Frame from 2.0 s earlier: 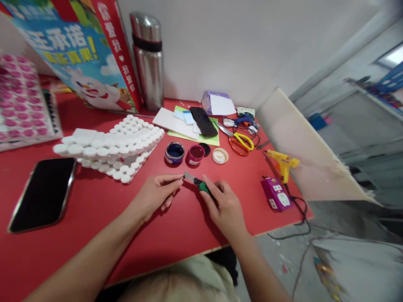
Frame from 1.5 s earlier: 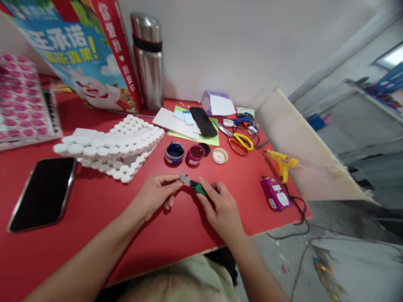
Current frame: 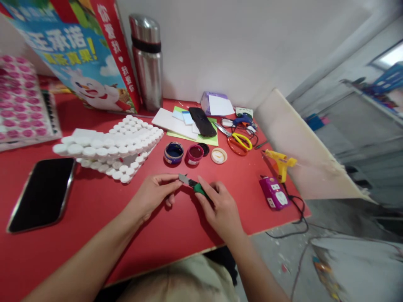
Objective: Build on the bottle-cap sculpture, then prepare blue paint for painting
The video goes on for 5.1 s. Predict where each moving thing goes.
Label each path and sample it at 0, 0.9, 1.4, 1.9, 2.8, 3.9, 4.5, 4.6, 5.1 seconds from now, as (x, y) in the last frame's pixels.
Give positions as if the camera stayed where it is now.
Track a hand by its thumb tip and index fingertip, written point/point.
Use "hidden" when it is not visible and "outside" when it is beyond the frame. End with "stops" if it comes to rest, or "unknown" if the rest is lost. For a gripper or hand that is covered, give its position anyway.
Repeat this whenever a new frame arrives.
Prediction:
left hand: (186, 181)/(185, 180) (186, 179)/(183, 184) (186, 178)/(179, 189) (187, 181)/(184, 186) (187, 180)/(183, 186) (187, 182)/(185, 184) stops

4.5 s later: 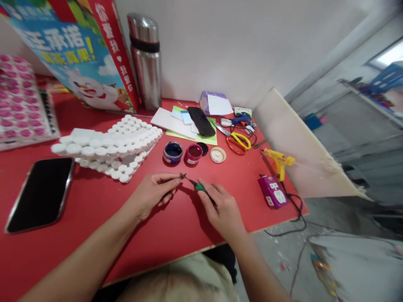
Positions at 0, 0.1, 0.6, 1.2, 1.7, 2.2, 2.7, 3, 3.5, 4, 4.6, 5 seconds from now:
green utility knife: (201, 188) (202, 187) (204, 187) (201, 188) (204, 187) (201, 189) (201, 189) (198, 190) (200, 189) (198, 191) (200, 191) (213, 186)
right hand: (202, 192)/(198, 179) (203, 191)/(200, 178) (204, 191)/(200, 178) (202, 192)/(198, 179) (204, 191)/(201, 178) (202, 193)/(198, 180) (201, 194)/(199, 179) (201, 195)/(198, 180) (200, 195)/(198, 180) (201, 195)/(199, 180) (200, 196)/(200, 181) (212, 189)/(209, 178)

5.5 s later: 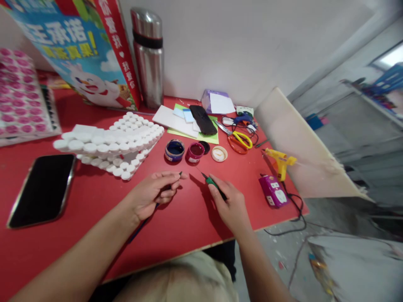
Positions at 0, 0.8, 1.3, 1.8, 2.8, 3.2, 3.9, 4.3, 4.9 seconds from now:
green utility knife: (213, 184) (213, 184) (214, 191) (202, 190) (197, 196) (198, 196) (199, 195) (197, 196) (201, 193)
thin blue paintbrush: (157, 206) (166, 210) (152, 204) stops
left hand: (181, 175)/(184, 179) (186, 179)/(191, 181) (177, 184)/(177, 189) (177, 184)/(177, 189) (177, 184)/(175, 189) (177, 184)/(175, 191) (177, 184)/(175, 191) (175, 184)/(174, 191) (174, 184)/(176, 187)
right hand: (212, 186)/(209, 176) (213, 187)/(210, 176) (214, 195)/(212, 189) (206, 196)/(201, 180) (199, 196)/(194, 182) (199, 196)/(194, 182) (200, 195)/(195, 182) (198, 196)/(195, 182) (202, 194)/(198, 179)

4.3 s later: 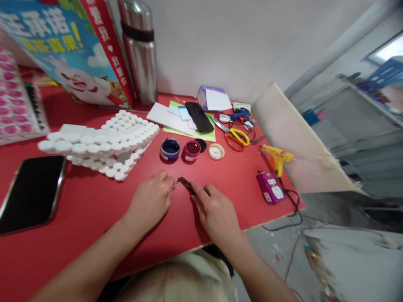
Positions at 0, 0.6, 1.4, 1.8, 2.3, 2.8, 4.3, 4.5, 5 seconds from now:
green utility knife: (194, 195) (198, 191) (194, 192) (194, 192) (193, 192) (192, 193) (219, 204) (207, 202) (204, 200)
left hand: (171, 183)/(170, 190) (170, 183)/(172, 186) (170, 184)/(169, 191) (166, 185)/(168, 191) (166, 185)/(168, 190) (165, 185)/(167, 190) (175, 180)/(176, 182) (184, 189)/(193, 181) (178, 191)/(188, 176)
right hand: (195, 195)/(191, 180) (199, 193)/(195, 177) (196, 193)/(190, 179) (195, 192)/(190, 178) (195, 193)/(190, 178) (194, 193)/(189, 178) (208, 184)/(190, 186) (199, 191)/(192, 178) (198, 198)/(196, 176)

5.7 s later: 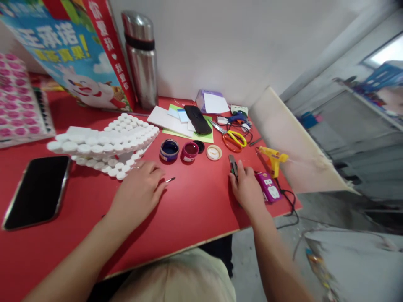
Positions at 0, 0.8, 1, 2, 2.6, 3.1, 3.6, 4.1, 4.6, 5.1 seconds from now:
thin blue paintbrush: (140, 197) (152, 190) (152, 189) (139, 176) (137, 175) (140, 176) (149, 181) stops
left hand: (167, 180)/(166, 180) (169, 183)/(167, 191) (171, 184)/(171, 192) (154, 167)/(156, 170) (153, 166)/(155, 169) (155, 168)/(156, 171) (165, 176)/(164, 179) stops
right hand: (233, 173)/(240, 161) (182, 186)/(182, 182) (184, 183)/(183, 190) (117, 233)/(136, 187) (141, 210)/(166, 176) (163, 197)/(189, 171) (266, 248)/(275, 239) (252, 223)/(254, 199) (156, 198)/(172, 171) (171, 192)/(196, 170)

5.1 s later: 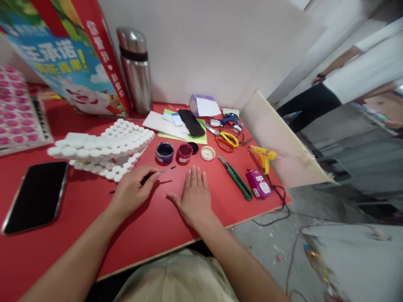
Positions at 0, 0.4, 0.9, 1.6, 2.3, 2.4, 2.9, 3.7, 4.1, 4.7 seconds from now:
thin blue paintbrush: (144, 180) (138, 178) (156, 177) (225, 137) (220, 137) (218, 137) (219, 140) (204, 150) (195, 152) (194, 154)
small jar of blue paint: (164, 154) (164, 154) (164, 154) (164, 154) (163, 153) (162, 155) (166, 164) (163, 159) (166, 162) (165, 161)
left hand: (159, 174)/(159, 177) (152, 169)/(156, 166) (150, 161)/(147, 162) (168, 164)/(154, 143) (169, 159)/(162, 143) (169, 161)/(160, 144) (175, 178)/(165, 155) (169, 172)/(162, 150) (172, 176)/(165, 152) (173, 175)/(166, 153)
right hand: (167, 192)/(190, 170) (256, 266)/(253, 254) (204, 204)/(209, 182) (227, 144)/(222, 132) (224, 141)/(219, 135) (222, 140)/(218, 136) (221, 139)/(218, 139) (199, 148)/(192, 152) (190, 152)/(185, 153) (189, 152)/(185, 157)

